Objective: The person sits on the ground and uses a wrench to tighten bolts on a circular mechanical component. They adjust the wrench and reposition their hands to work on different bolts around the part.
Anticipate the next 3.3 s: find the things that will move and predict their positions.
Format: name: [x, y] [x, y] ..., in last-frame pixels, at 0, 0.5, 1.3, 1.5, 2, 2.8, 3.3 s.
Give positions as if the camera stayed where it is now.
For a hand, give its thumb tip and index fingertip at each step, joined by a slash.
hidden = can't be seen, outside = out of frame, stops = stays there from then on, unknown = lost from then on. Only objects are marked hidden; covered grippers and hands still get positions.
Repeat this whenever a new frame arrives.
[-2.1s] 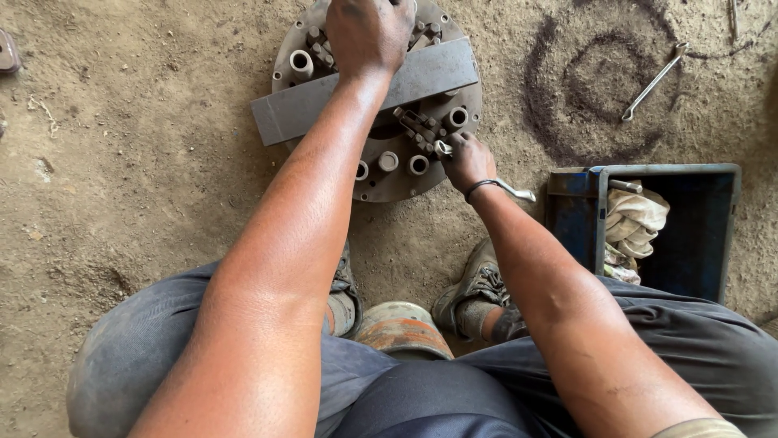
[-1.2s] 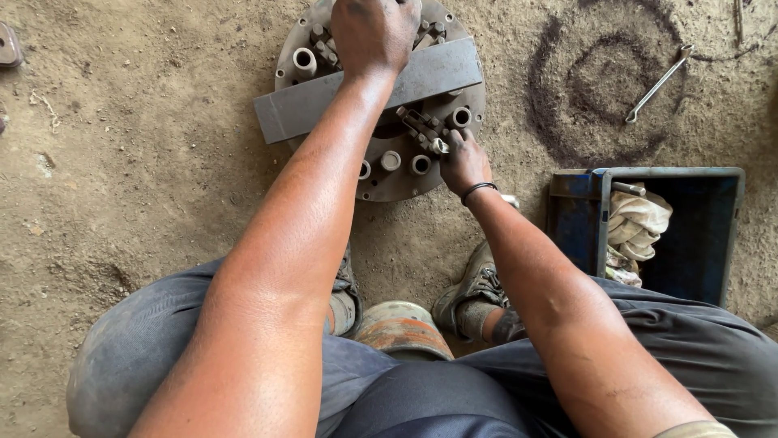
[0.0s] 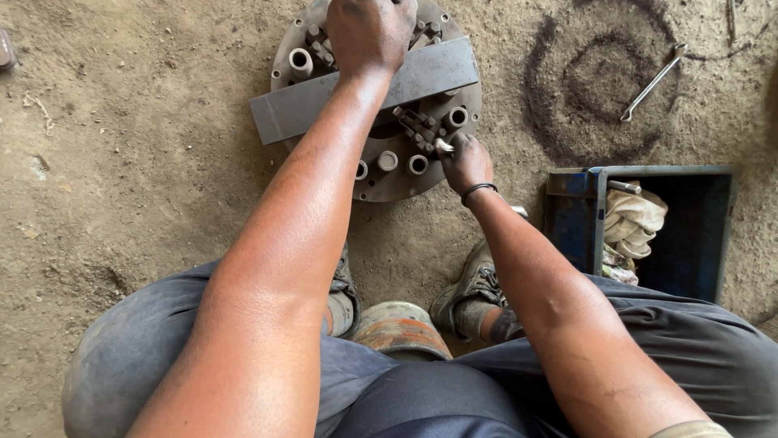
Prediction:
right hand: [438, 147]/[452, 147] [441, 146]/[450, 127] [441, 156]/[451, 143] [441, 153]/[455, 150] [441, 149]/[446, 137] [437, 149]/[449, 148] [448, 156]/[454, 146]

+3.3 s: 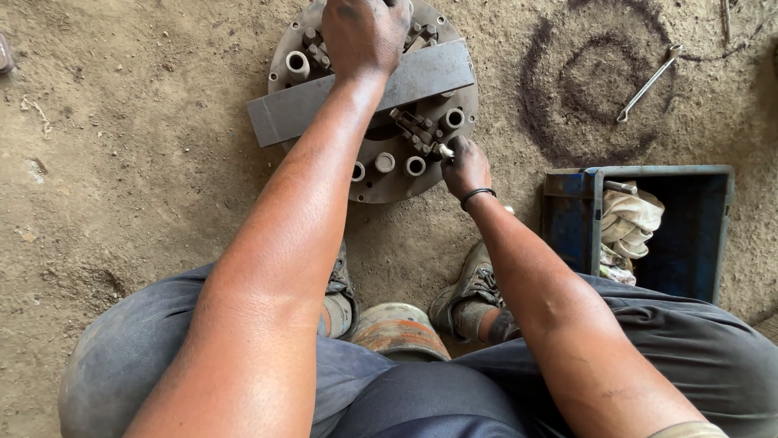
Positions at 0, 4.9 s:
small steel nut: [440, 152] [465, 158]
right hand: [446, 157]/[451, 147] [473, 159]/[468, 150]

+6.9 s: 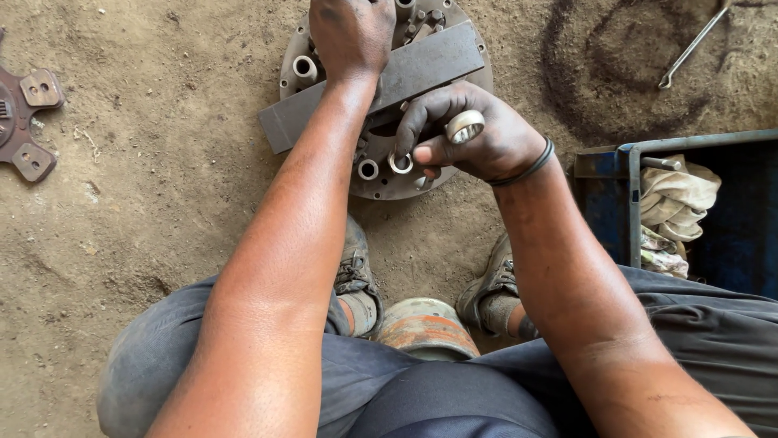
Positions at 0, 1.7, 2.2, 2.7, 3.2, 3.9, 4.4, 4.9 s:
silver ring wrench: [442, 155] [579, 208] [488, 120] [451, 218] [444, 211] [479, 202] [468, 218] [460, 220]
round clutch pressure plate with bolted flat bar: [385, 94] [385, 94] [385, 94] [385, 94] [394, 108] [375, 95] [370, 99] [373, 92]
small steel nut: [400, 161] [560, 167] [563, 173] [568, 182] stops
right hand: [419, 157]/[411, 146] [568, 166]/[572, 157] [472, 117]/[481, 111] [433, 178]/[433, 191] [440, 168]/[437, 176] [447, 148]/[463, 160] [448, 169]/[445, 184] [442, 170]/[439, 189]

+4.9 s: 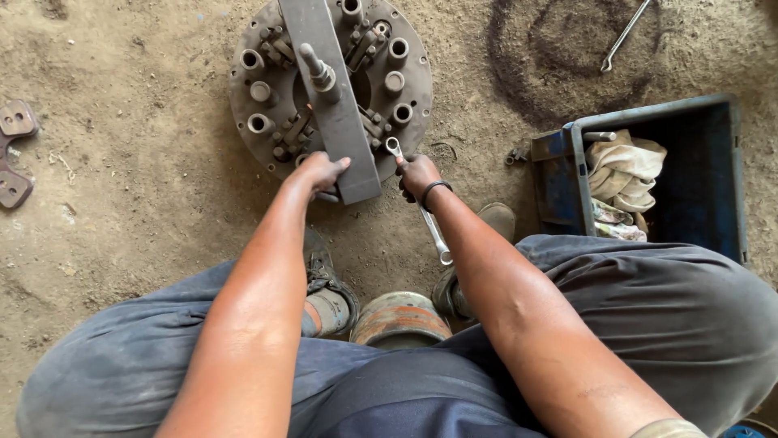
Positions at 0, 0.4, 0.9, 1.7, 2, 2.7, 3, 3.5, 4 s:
silver ring wrench: [419, 202] [412, 206] [414, 211] [420, 196] [431, 197] [454, 168] [446, 174] [427, 193] [364, 227]
left hand: [349, 159]/[341, 169] [341, 146]/[322, 146] [383, 127]/[375, 110] [384, 122]/[380, 120] [387, 125]/[383, 120] [384, 135]/[380, 134] [378, 135]/[374, 135] [355, 152]/[328, 109] [347, 154]/[302, 115]
right hand: [398, 156]/[398, 175] [388, 158]/[391, 177] [388, 164]/[391, 183] [391, 283]/[392, 281] [325, 312]/[326, 307] [479, 225]/[486, 219] [400, 181]/[411, 176] [380, 166]/[395, 181] [369, 177]/[359, 192]

